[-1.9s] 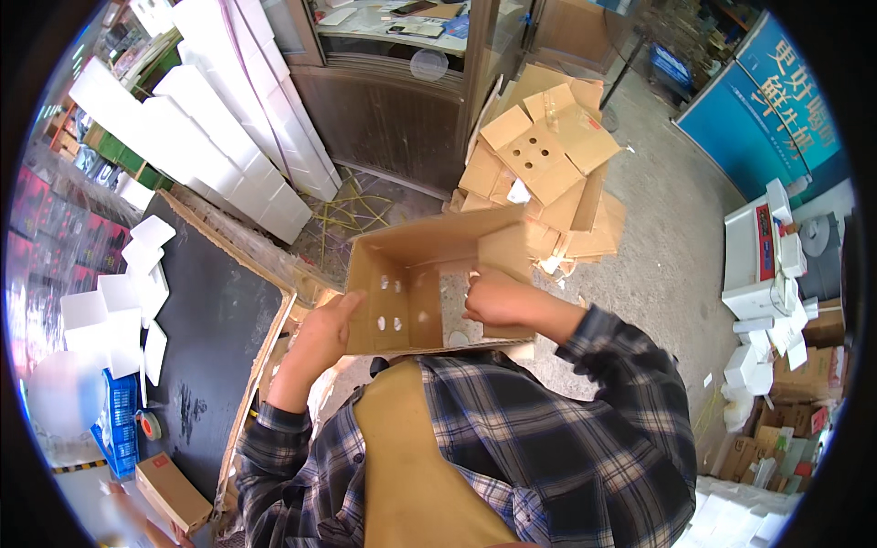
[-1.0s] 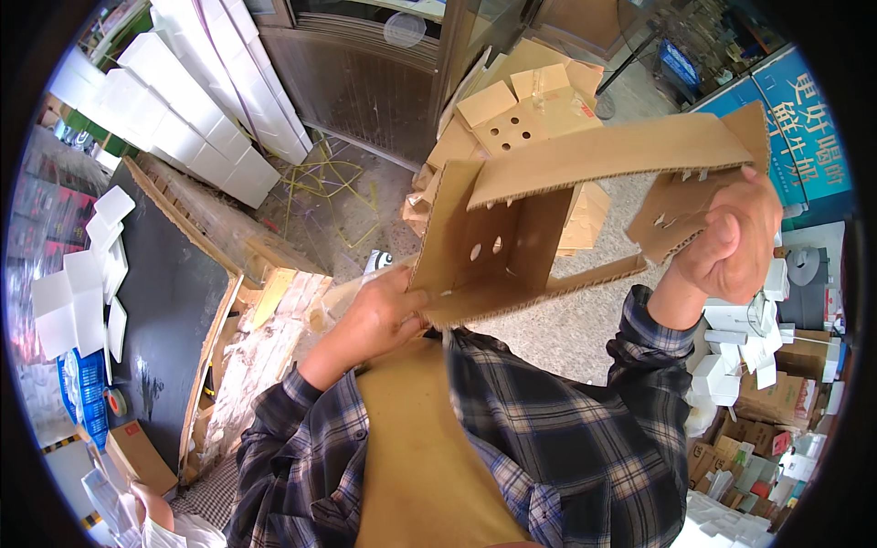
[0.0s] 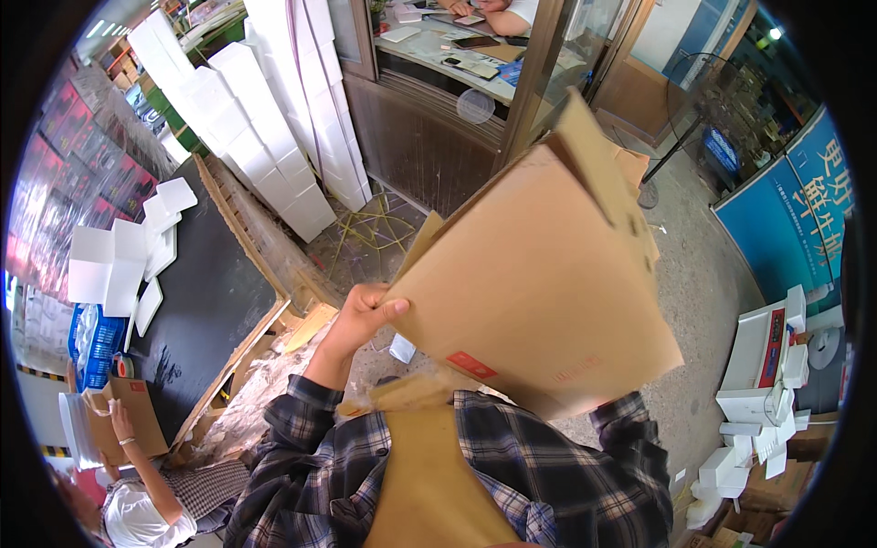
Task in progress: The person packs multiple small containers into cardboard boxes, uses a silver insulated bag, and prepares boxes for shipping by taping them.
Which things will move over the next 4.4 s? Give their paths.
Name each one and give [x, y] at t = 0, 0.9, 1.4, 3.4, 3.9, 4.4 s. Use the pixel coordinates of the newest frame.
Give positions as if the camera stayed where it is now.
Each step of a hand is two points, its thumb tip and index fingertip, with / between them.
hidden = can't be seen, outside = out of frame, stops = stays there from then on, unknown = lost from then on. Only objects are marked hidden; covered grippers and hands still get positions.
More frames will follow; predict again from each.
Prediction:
brown cardboard box with vent holes: [534, 274] [494, 335] [495, 314] hidden hidden hidden
left hand: [405, 304]/[406, 312] [442, 322]/[447, 316] [424, 278]/[441, 266] [261, 417]/[263, 415] [217, 384]/[217, 382] [211, 384]/[217, 385]
right hand: [602, 331]/[586, 324] [549, 375]/[538, 363] [562, 363]/[550, 351] unknown

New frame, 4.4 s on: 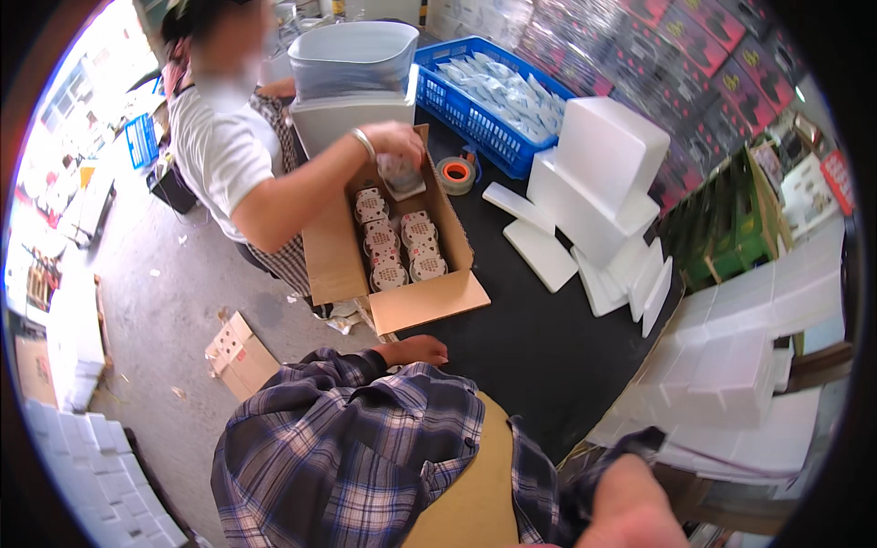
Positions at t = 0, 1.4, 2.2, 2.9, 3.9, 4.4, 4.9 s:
left hand: [442, 361]/[440, 363] [441, 332]/[440, 346] [436, 334]/[433, 348] [445, 334]/[443, 347] stops

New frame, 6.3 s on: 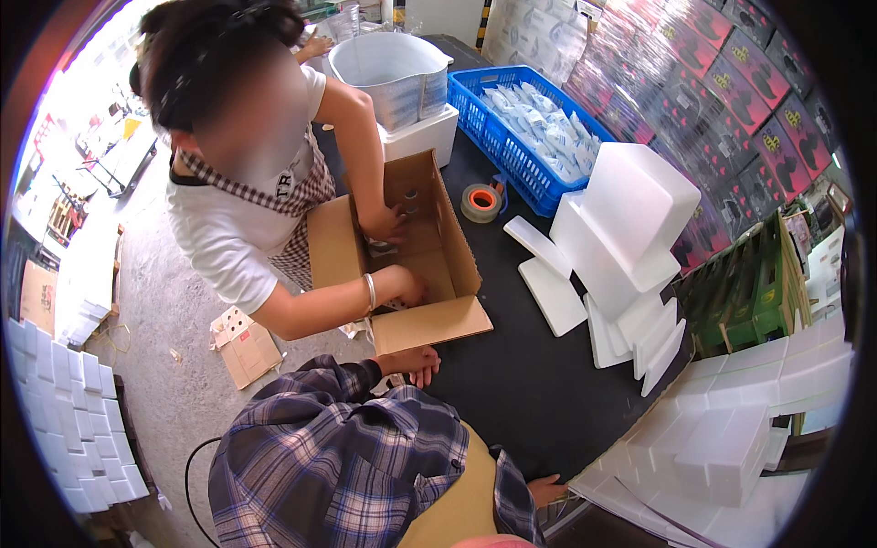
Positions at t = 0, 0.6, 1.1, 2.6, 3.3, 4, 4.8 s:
brown cardboard box with vent holes: [407, 256] [407, 256] [407, 256] [427, 278] [492, 340] [497, 331] [483, 390]
left hand: [438, 359]/[434, 373] [438, 360]/[434, 372] [439, 359]/[434, 373] [390, 297]/[378, 259] [423, 355]/[416, 346] [452, 360]/[431, 362] [573, 365]/[582, 333]
right hand: [560, 474]/[567, 485] [560, 475]/[566, 486] [560, 475]/[567, 487] [476, 316]/[488, 289] [452, 421]/[459, 409] [444, 400]/[456, 393] [555, 388]/[554, 381]

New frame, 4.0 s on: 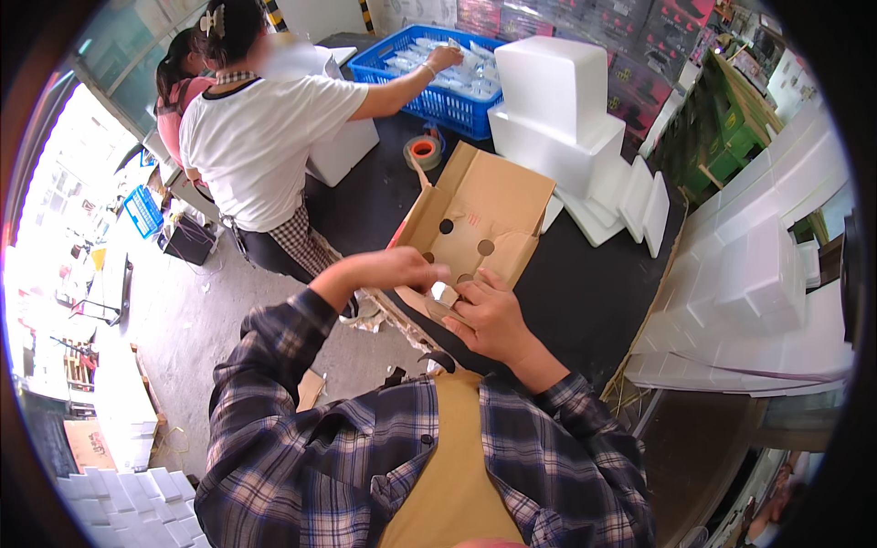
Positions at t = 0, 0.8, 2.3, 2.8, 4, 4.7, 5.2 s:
brown cardboard box with vent holes: [469, 240] [464, 280] [508, 328] [553, 372] outside outside outside
left hand: [440, 282]/[425, 293] [533, 224]/[526, 194] [474, 368]/[468, 347] [477, 341]/[492, 322] outside outside [322, 380]/[327, 385]
right hand: [450, 320]/[458, 309] [529, 253]/[528, 249] [566, 406]/[564, 397] [519, 395]/[533, 389] outside outside outside

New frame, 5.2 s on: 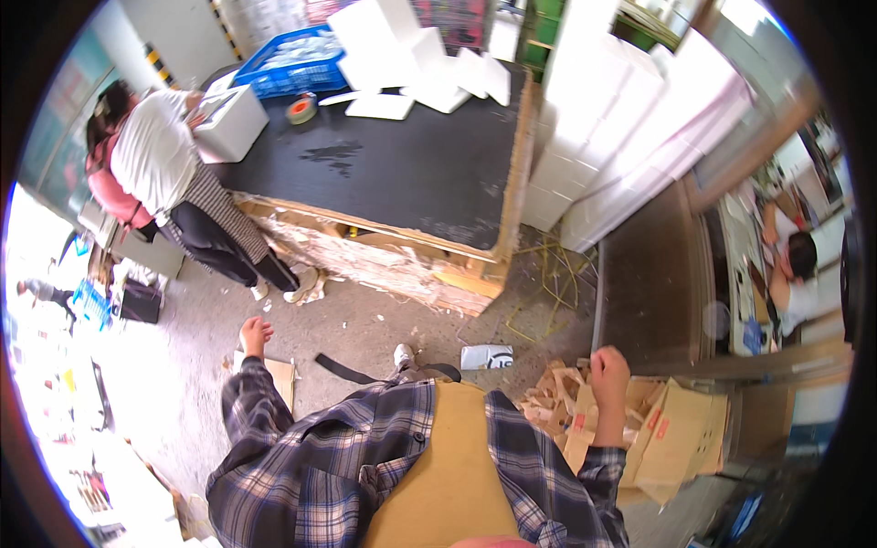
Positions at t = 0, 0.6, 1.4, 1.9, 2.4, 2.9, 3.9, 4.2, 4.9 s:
left hand: [267, 321]/[273, 326] [311, 345]/[312, 346] [331, 356]/[327, 361] [284, 201]/[269, 200] [302, 194]/[288, 186] stops
right hand: [591, 358]/[593, 362] [455, 284]/[454, 282] [518, 200]/[526, 207] [522, 200]/[523, 217] [521, 197]/[524, 218] [528, 210]/[534, 227] stops

